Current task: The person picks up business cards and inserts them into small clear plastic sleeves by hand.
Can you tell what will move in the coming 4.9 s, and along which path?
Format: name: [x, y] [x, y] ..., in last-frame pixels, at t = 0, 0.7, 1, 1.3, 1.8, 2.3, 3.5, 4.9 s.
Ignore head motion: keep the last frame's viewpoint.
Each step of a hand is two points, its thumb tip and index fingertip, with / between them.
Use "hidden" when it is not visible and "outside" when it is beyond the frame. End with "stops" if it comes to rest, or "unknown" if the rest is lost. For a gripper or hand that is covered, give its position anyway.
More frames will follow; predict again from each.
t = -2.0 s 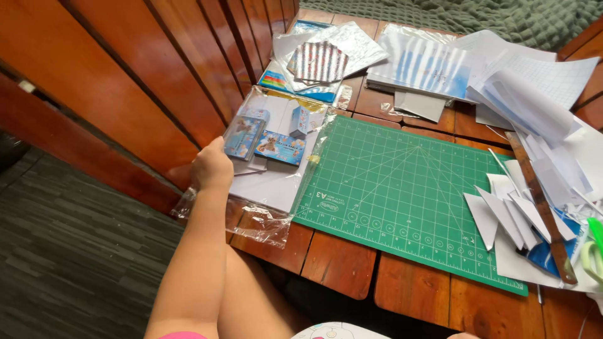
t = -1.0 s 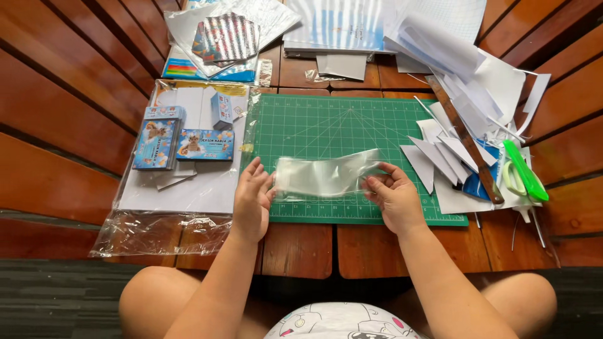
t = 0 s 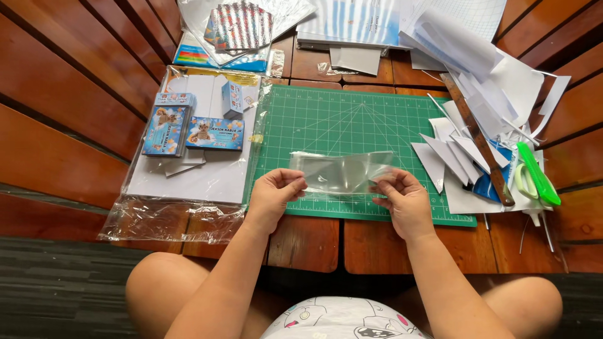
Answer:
stack of clear plastic sleeves: [341, 173] [317, 196] [216, 176] [53, 179] [200, 195] [199, 188] [197, 193] [197, 193]
blue teddy bear card: [215, 133] [215, 133] [215, 133] [215, 133] [215, 133] [212, 135] [360, 162] [374, 141]
stack of blue teddy bear cards: [215, 136] [215, 136] [215, 136] [215, 136] [215, 136] [215, 136] [215, 136] [297, 97]
left hand: [306, 179]/[302, 173] [250, 168]/[315, 172] [211, 191]/[293, 184] [16, 211]/[67, 174] [228, 211]/[217, 193] [230, 211]/[226, 196] [265, 210]/[257, 185] [269, 178]/[261, 163]
right hand: [382, 181]/[387, 173] [380, 189]/[375, 186] [330, 148]/[333, 140] [197, 141]/[195, 161] [269, 167]/[255, 177] [221, 160]/[217, 138] [364, 182]/[360, 169] [304, 118]/[305, 95]

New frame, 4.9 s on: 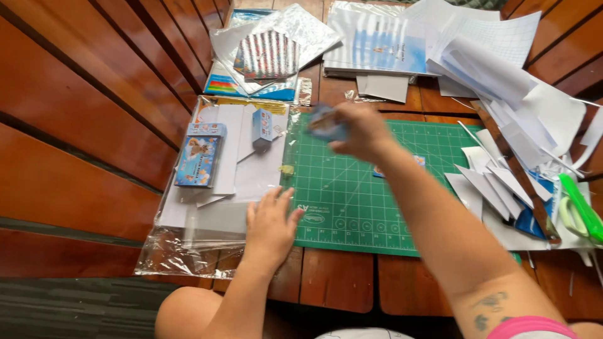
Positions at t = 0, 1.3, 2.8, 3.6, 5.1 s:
stack of clear plastic sleeves: [236, 223] [232, 211] [234, 222] [212, 220] [212, 220]
stack of blue teddy bear cards: [328, 125] [437, 133] stops
small folded light blue label card: hidden hidden [300, 115] [444, 235] [507, 231]
left hand: [301, 208]/[291, 191] [279, 211]/[271, 192] [280, 211]/[272, 192] [347, 235]/[347, 197] [403, 224]/[404, 201]
right hand: [335, 146]/[337, 124] [256, 127]/[273, 122] [287, 139]/[292, 102] [456, 243]/[457, 229] [529, 217]/[528, 225]

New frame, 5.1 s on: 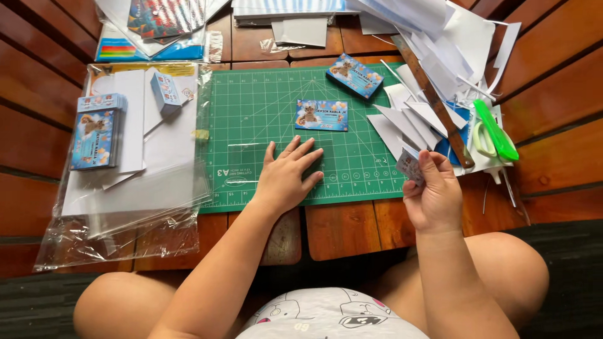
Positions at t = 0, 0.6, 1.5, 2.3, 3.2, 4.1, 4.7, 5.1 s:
small folded light blue label card: [411, 166] [402, 160] [360, 192] [361, 201] [364, 210] [364, 210] stops
left hand: [321, 175]/[322, 152] [321, 175]/[321, 152] [357, 177]/[353, 170] [346, 185]/[347, 184] [352, 197]/[351, 196] stops
right hand: [428, 149]/[429, 156] [420, 155]/[419, 144] [348, 181]/[361, 185] [351, 189]/[354, 184] [353, 199]/[356, 195] stops

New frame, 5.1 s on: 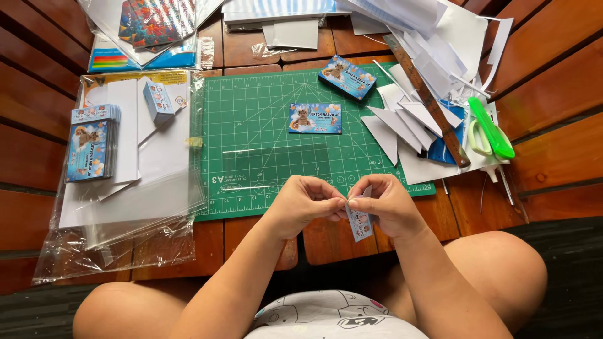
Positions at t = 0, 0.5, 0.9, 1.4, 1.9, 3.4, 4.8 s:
small folded light blue label card: [360, 218] [361, 220] [362, 221] [361, 221] [363, 221] [363, 221] [341, 206]
left hand: [346, 205]/[345, 202] [347, 206]/[347, 203] [347, 208]/[345, 204] [347, 208]/[345, 204] [347, 208]/[346, 204] [349, 208]/[347, 204] [323, 193]/[325, 190]
right hand: [345, 208]/[350, 202] [346, 210]/[351, 204] [347, 211]/[352, 205] [346, 211]/[351, 205] [346, 212]/[351, 206] [346, 211]/[351, 205] [325, 199]/[331, 192]

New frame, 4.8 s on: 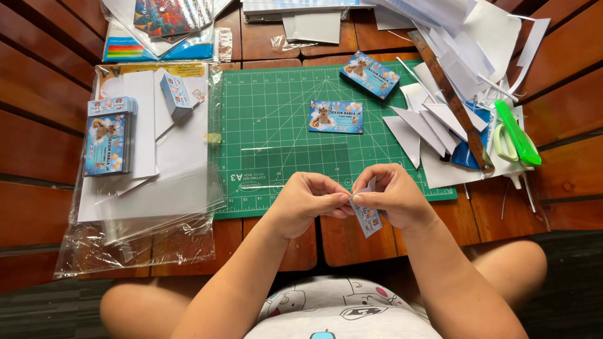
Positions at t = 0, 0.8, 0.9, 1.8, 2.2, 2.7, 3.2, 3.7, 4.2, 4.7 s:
small folded light blue label card: [367, 212] [343, 174] [347, 183] [346, 175] [349, 175] [350, 179] [355, 200] [393, 166] stops
left hand: [349, 199]/[350, 195] [347, 168]/[345, 169] [348, 168]/[347, 170] [341, 168]/[341, 172] [353, 174]/[339, 174] [344, 180]/[339, 173] [343, 187]/[343, 192] [336, 171]/[332, 157] [334, 177]/[331, 150] [334, 176]/[331, 148]
right hand: [351, 205]/[356, 197] [345, 177]/[349, 166] [346, 175]/[348, 166] [361, 159]/[362, 165] [369, 156]/[370, 162] [385, 177]/[363, 142] [351, 201]/[361, 191] [386, 165]/[400, 151] [398, 165]/[410, 156] [397, 165]/[408, 155]

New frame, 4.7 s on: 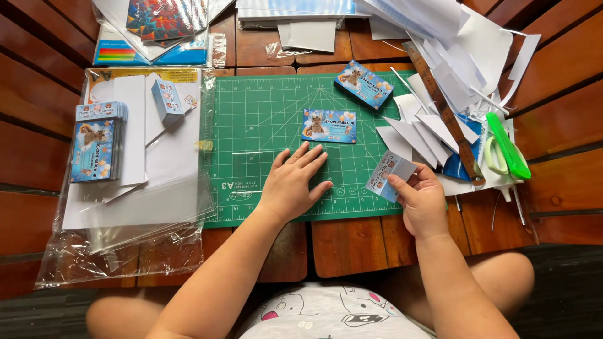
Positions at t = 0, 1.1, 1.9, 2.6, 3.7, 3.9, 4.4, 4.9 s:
small folded light blue label card: [390, 176] [345, 165] stops
right hand: [390, 174]/[402, 164] [340, 169]/[339, 150] [340, 170]/[337, 154] stops

